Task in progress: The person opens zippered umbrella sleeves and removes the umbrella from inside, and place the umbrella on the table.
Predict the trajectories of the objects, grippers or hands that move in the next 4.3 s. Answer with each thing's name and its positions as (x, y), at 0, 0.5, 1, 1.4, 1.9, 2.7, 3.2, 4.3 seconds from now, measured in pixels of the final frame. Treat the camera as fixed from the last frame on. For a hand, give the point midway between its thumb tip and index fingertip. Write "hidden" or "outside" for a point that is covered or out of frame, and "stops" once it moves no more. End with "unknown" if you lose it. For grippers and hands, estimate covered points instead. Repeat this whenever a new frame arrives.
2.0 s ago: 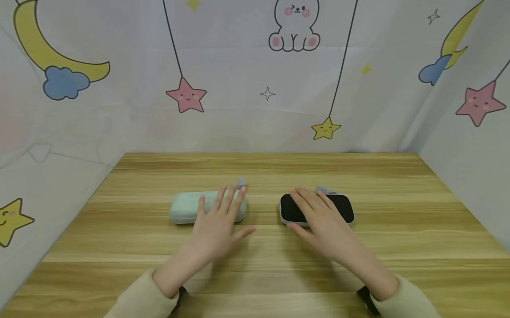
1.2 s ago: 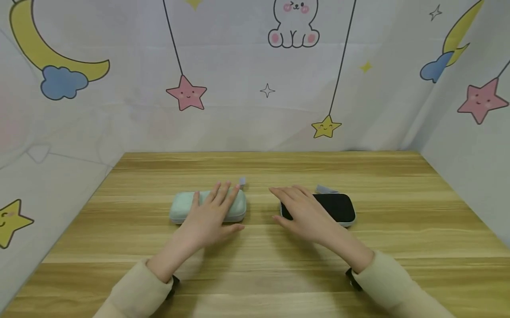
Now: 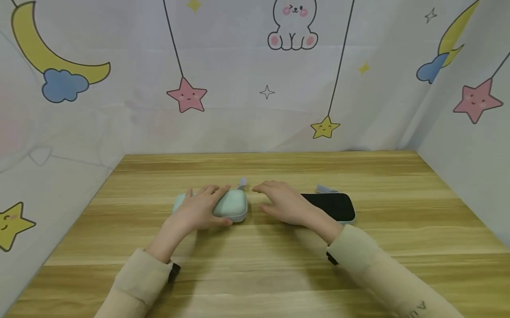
right hand: (251, 197) (246, 196) (242, 195) (239, 194) stops

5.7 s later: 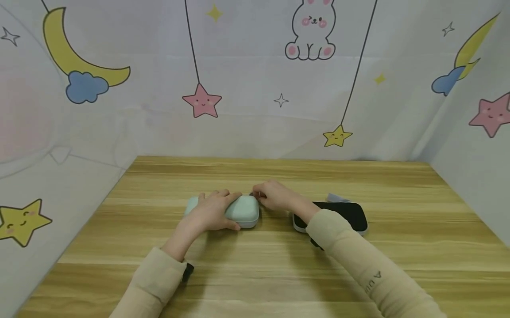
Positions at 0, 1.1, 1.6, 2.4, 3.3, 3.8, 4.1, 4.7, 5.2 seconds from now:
right hand: (252, 199) (253, 206) (255, 207) (256, 208) (257, 212) (258, 214) (258, 215) (258, 218) (259, 220)

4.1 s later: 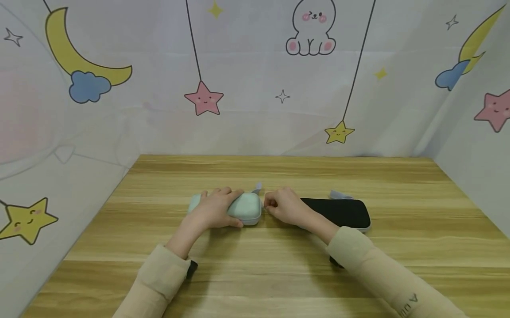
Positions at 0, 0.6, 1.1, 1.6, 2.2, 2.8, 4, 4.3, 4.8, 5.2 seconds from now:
right hand: (262, 208) (262, 211) (263, 213) (263, 216) (262, 218) (262, 219) (261, 220) stops

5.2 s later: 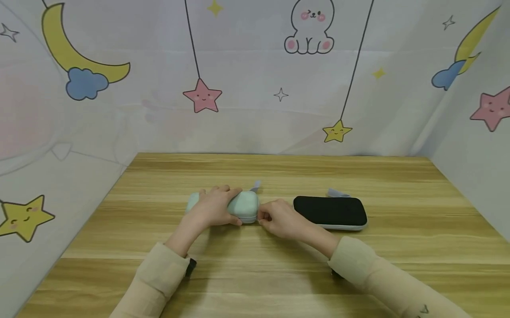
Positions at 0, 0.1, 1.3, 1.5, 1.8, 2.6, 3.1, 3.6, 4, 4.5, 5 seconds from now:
left hand: (238, 204) (238, 204) (238, 204) (236, 201) (230, 200) stops

